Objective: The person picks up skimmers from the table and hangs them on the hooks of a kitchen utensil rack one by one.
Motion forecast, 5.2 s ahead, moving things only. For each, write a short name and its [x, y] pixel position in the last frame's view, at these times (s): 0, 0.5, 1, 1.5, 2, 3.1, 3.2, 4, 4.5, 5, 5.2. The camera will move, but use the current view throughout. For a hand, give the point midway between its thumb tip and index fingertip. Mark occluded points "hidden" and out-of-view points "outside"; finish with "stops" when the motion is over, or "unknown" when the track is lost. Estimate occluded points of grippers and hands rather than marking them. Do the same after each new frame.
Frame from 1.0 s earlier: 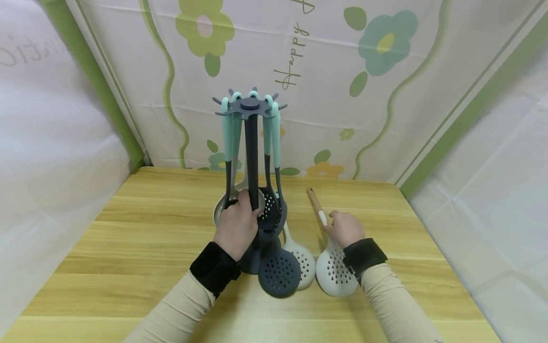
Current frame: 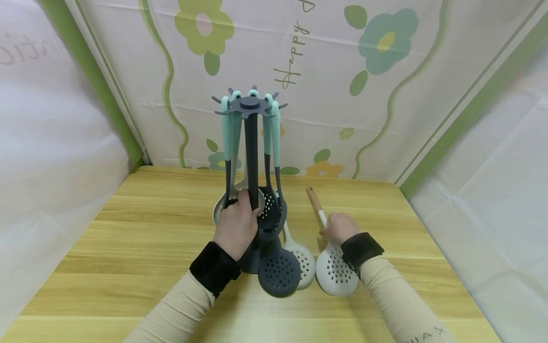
left hand: [253, 205] [254, 204] [254, 204] [254, 205] [254, 204] [253, 204] [253, 204] [253, 200] [253, 197] [255, 193] [255, 192]
right hand: [326, 235] [326, 235] [326, 233] [327, 232] [328, 231] [330, 229] [330, 229] [330, 225] stops

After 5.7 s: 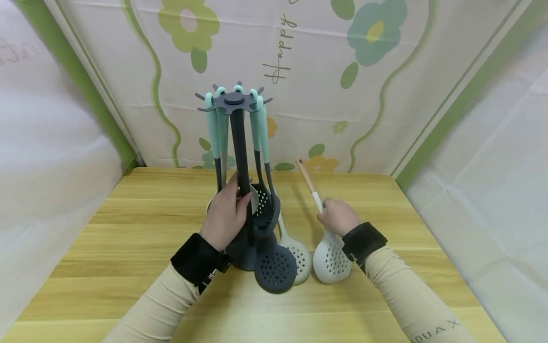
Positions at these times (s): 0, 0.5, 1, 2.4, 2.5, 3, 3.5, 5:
white skimmer with wooden handle: [327, 229] [325, 227] [324, 226] [320, 212] [320, 211] [320, 208] [320, 206] [316, 191]
right hand: [323, 215] [319, 213] [319, 210] [317, 205] [317, 204] [318, 203] [319, 203] [314, 191]

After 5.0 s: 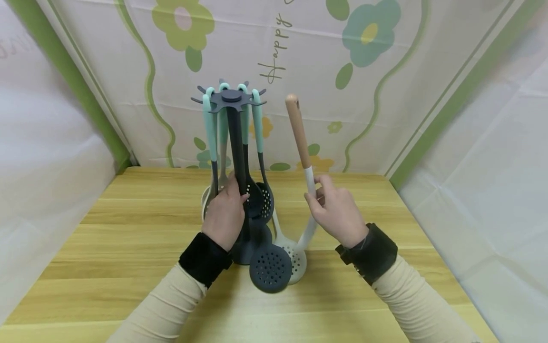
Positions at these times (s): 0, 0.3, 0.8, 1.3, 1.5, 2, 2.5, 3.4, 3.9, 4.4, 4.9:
white skimmer with wooden handle: [312, 191] [308, 188] [304, 188] [298, 189] [297, 189] [294, 189] [294, 189] [289, 188] [284, 186] [279, 185] [278, 183]
right hand: [309, 190] [305, 190] [300, 191] [294, 192] [292, 192] [289, 193] [289, 194] [284, 192] [280, 192] [274, 191] [274, 189]

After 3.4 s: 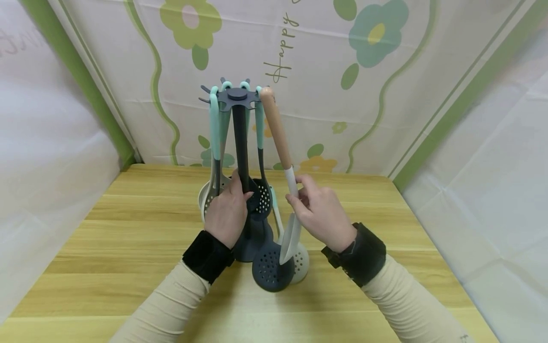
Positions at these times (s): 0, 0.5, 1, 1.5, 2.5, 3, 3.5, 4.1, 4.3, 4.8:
white skimmer with wooden handle: [293, 188] [288, 186] [282, 184] [281, 182] [274, 179] stops
right hand: [288, 192] [284, 192] [278, 191] [278, 188] [272, 185] [270, 186] [269, 186] [272, 189] [273, 190] [279, 195]

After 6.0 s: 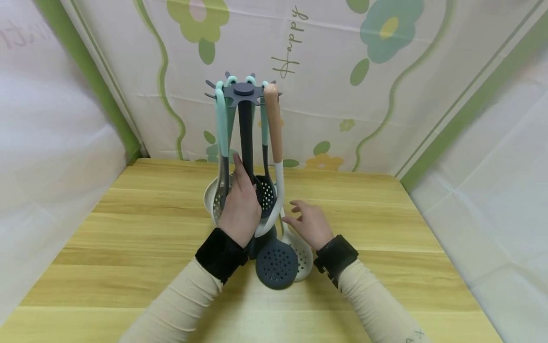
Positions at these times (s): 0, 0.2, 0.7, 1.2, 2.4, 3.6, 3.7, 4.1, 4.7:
cream skimmer with mint handle: [284, 223] [284, 223] [284, 223] [285, 221] [288, 216] [297, 198] [298, 196] [300, 191] [299, 188]
dark gray skimmer: [277, 257] [277, 257] [277, 257] [277, 257] [284, 257] [291, 255] stops
right hand: [286, 212] [286, 215] [284, 225] [283, 235] [289, 230] [298, 207] [299, 205] [302, 201] [302, 199]

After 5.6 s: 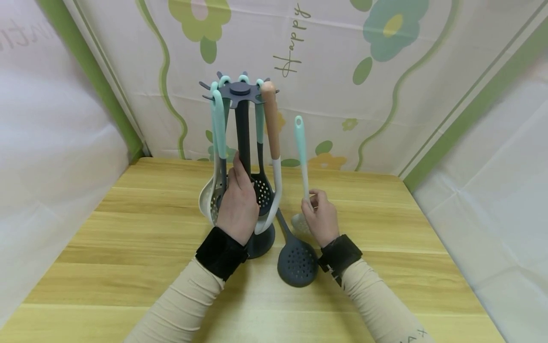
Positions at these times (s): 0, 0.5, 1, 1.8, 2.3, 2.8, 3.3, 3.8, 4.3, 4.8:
cream skimmer with mint handle: [306, 183] [310, 179] [311, 175] [310, 176] [307, 177] [303, 179] [296, 179] [289, 178] [281, 180] [280, 180]
right hand: [307, 197] [310, 195] [310, 194] [308, 196] [303, 200] [301, 203] [295, 206] [289, 209] [285, 210] [284, 210]

